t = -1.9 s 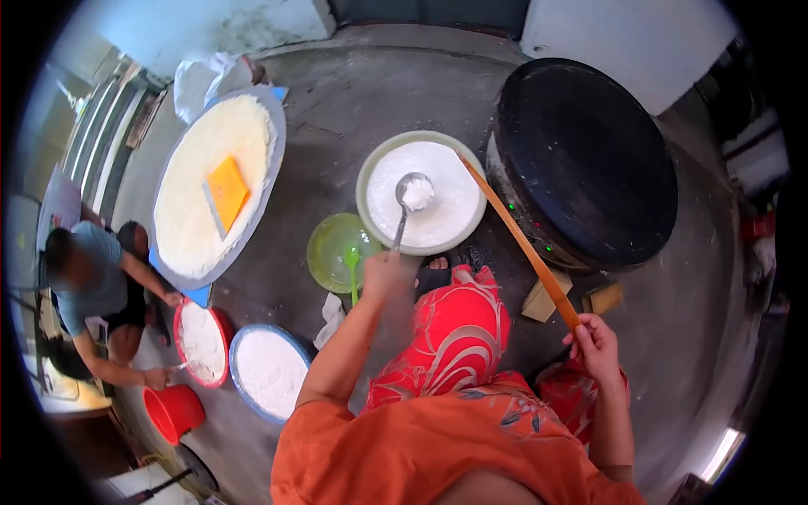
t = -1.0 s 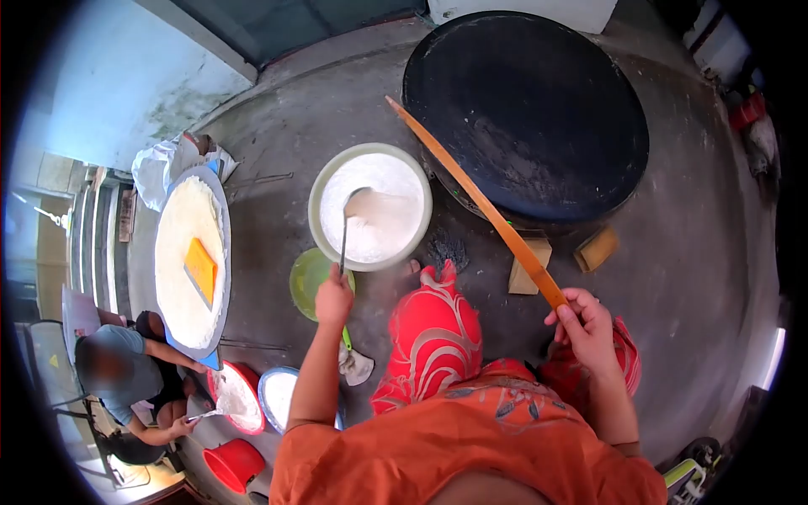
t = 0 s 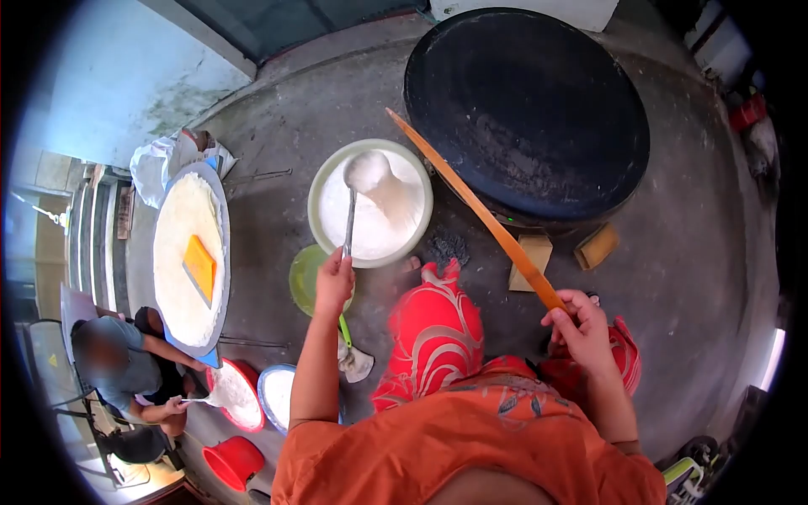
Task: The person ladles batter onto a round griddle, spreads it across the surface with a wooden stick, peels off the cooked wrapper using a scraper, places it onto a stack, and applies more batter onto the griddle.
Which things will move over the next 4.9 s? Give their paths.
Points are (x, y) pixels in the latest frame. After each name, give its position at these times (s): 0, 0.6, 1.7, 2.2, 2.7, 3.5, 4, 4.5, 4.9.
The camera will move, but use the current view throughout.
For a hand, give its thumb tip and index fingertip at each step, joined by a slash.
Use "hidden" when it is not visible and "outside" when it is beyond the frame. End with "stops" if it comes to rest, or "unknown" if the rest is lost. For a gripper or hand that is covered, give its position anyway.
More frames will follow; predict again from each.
metal ladle: (352, 205) (349, 236) (308, 229) (318, 252) (327, 272) (318, 253) (317, 217) (399, 92) (432, 100)
long wooden spreading stick: (485, 216) hidden (482, 195) (451, 211) (414, 231) (463, 212) (523, 213) (564, 167) (528, 122)
left hand: (353, 261)/(360, 257) (353, 276)/(349, 273) (310, 272)/(323, 267) unknown

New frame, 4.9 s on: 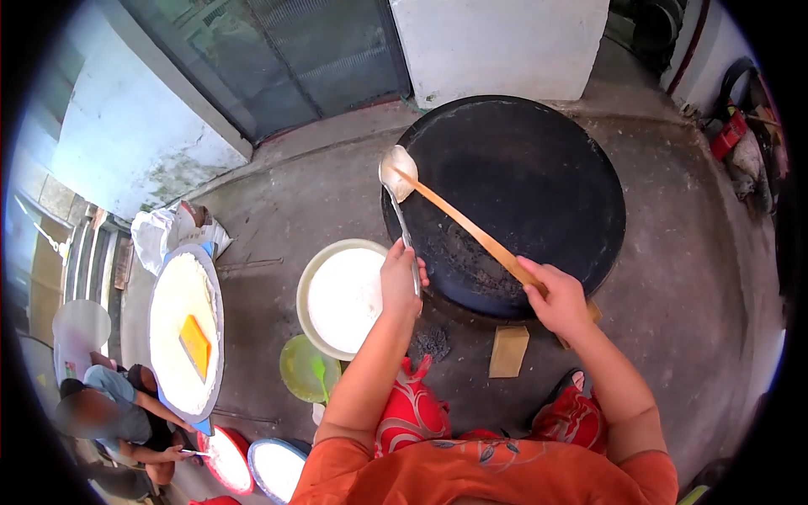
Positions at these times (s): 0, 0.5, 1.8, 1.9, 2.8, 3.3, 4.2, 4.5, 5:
metal ladle: (400, 217) (393, 210) (322, 306) (332, 325) (350, 326) stops
long wooden spreading stick: (486, 241) (480, 237) (447, 231) (465, 214) (449, 205) (504, 162) (484, 159) (486, 181) (536, 146)
left hand: (409, 249)/(409, 238) (413, 258)/(402, 242) (323, 336)/(330, 318) (331, 347)/(338, 331) (350, 349)/(355, 337) stops
right hand: (533, 288)/(525, 259) (521, 278)/(514, 254) (496, 270)/(484, 249) (510, 253)/(499, 230) (489, 239)/(482, 215) (522, 192)/(519, 170) (507, 200)/(507, 172) (503, 225)/(506, 197) (542, 185)/(549, 164)

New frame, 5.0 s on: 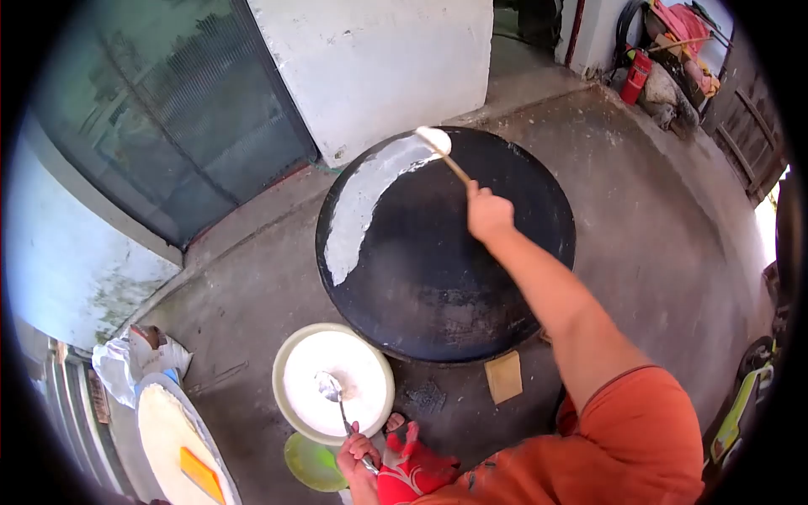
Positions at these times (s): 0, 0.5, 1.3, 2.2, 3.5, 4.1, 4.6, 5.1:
metal ladle: (342, 412) (340, 414) (308, 438) (329, 431) (326, 433) (322, 440) (320, 448) (322, 460)
long wooden spreading stick: (461, 174) (489, 198) (537, 182) (527, 197) (467, 243) (451, 288) (477, 289) (468, 350)
left hand: (348, 438)/(352, 426) (349, 434)/(351, 424) (321, 466)/(320, 471) (338, 453)/(348, 440) (335, 457)/(343, 443) (331, 463)/(340, 449) (331, 469)/(339, 456) (330, 480)/(340, 467)
right hand: (478, 211)/(479, 187) (505, 244)/(508, 213) (554, 196)/(546, 187) (534, 213)/(528, 208) (498, 253)/(488, 247) (478, 297)/(470, 286) (504, 313)/(494, 302) (512, 408)/(505, 387)

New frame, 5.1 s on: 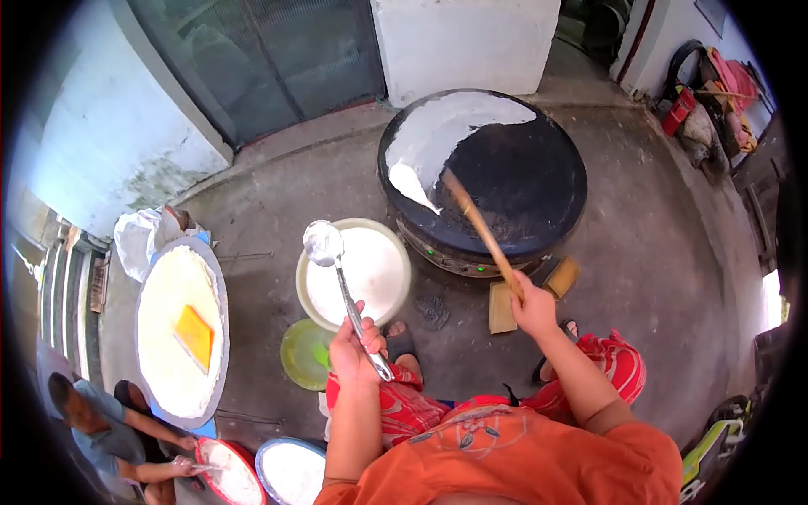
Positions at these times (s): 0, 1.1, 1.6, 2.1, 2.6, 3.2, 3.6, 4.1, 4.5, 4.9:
metal ladle: (346, 293) (330, 300) (335, 305) (340, 305) (353, 301) (369, 297) (382, 289) (390, 279) (399, 265) (402, 250)
long wooden spreading stick: (487, 237) (424, 257) (432, 264) (481, 269) (496, 268) (542, 259) (569, 249) (598, 227) (600, 212) (597, 191)
left hand: (345, 318)/(360, 304) (333, 330)/(345, 315) (333, 332)/(346, 316) (341, 330)/(353, 316) (351, 323)/(365, 311) (365, 318)/(380, 306) (378, 311)/(391, 300) (388, 297)/(400, 286) (395, 283)/(409, 272) (400, 269)/(411, 259)
right hand: (513, 301)/(511, 281) (419, 290)/(434, 253) (429, 283)/(442, 249) (477, 303)/(488, 269) (503, 311)/(512, 274) (551, 297)/(551, 274) (582, 289)/(581, 265) (611, 253)/(609, 231) (616, 239)/(611, 220) (616, 212)/(608, 197)

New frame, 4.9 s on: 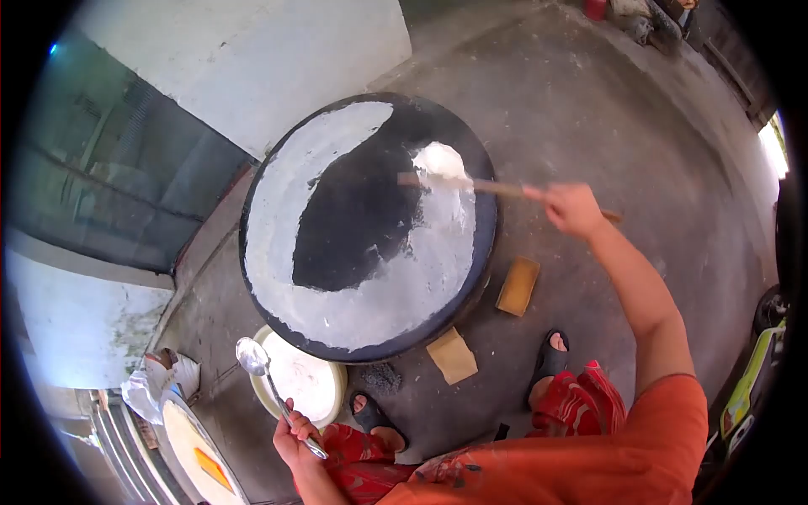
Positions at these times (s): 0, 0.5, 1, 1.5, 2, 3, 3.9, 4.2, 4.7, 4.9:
metal ladle: (276, 395) (274, 391) (276, 386) (271, 397) (266, 413) (263, 423) (265, 424) stops
long wooden spreading stick: (508, 189) (473, 140) (445, 126) (463, 174) (463, 180) (383, 241) (368, 271) (379, 289) (377, 340) (399, 277)
left hand: (282, 414)/(287, 401) (278, 410)/(286, 397) (279, 407)/(286, 393) (277, 419)/(283, 405) (274, 434)/(281, 422) (272, 442)/(277, 431) (273, 443)/(278, 432) stops
right hand: (550, 206)/(527, 193) (504, 151)/(481, 137) (461, 137)/(437, 121) (467, 174)/(456, 171) (470, 193)/(466, 181) (409, 250)/(404, 242) (380, 276)/(370, 268) (393, 305)/(374, 288) (402, 343)/(386, 325) (426, 309)/(411, 286)

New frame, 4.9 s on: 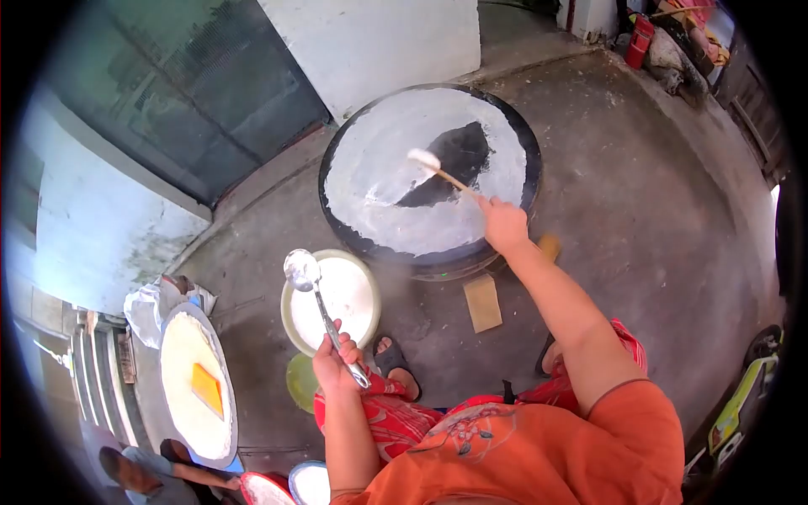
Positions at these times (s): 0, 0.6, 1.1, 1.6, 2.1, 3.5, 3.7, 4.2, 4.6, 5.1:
metal ladle: (324, 313) (323, 311) (328, 308) (328, 307) (334, 303) (342, 313) (353, 307) (363, 280) (379, 271) (277, 310)
long wooden spreading stick: (475, 196) (469, 202) (511, 193) (537, 163) (532, 190) (502, 240) (458, 256) (448, 255) (419, 268) (400, 322)
left hand: (325, 335)/(335, 323) (325, 333)/(335, 320) (327, 331)/(338, 319) (329, 329)/(341, 316) (331, 327)/(344, 314) (340, 342)/(355, 331) (350, 340)/(364, 331) (365, 304)/(378, 308) (375, 280)/(389, 278) (274, 337)/(290, 325)
right hand: (490, 224)/(482, 205) (493, 218)/(488, 201) (515, 210)/(510, 196) (544, 167)/(540, 161) (539, 191)/(533, 185) (512, 257)/(505, 249) (477, 274)/(472, 256) (463, 273)/(459, 264) (431, 281)/(424, 272) (431, 322)/(426, 309)

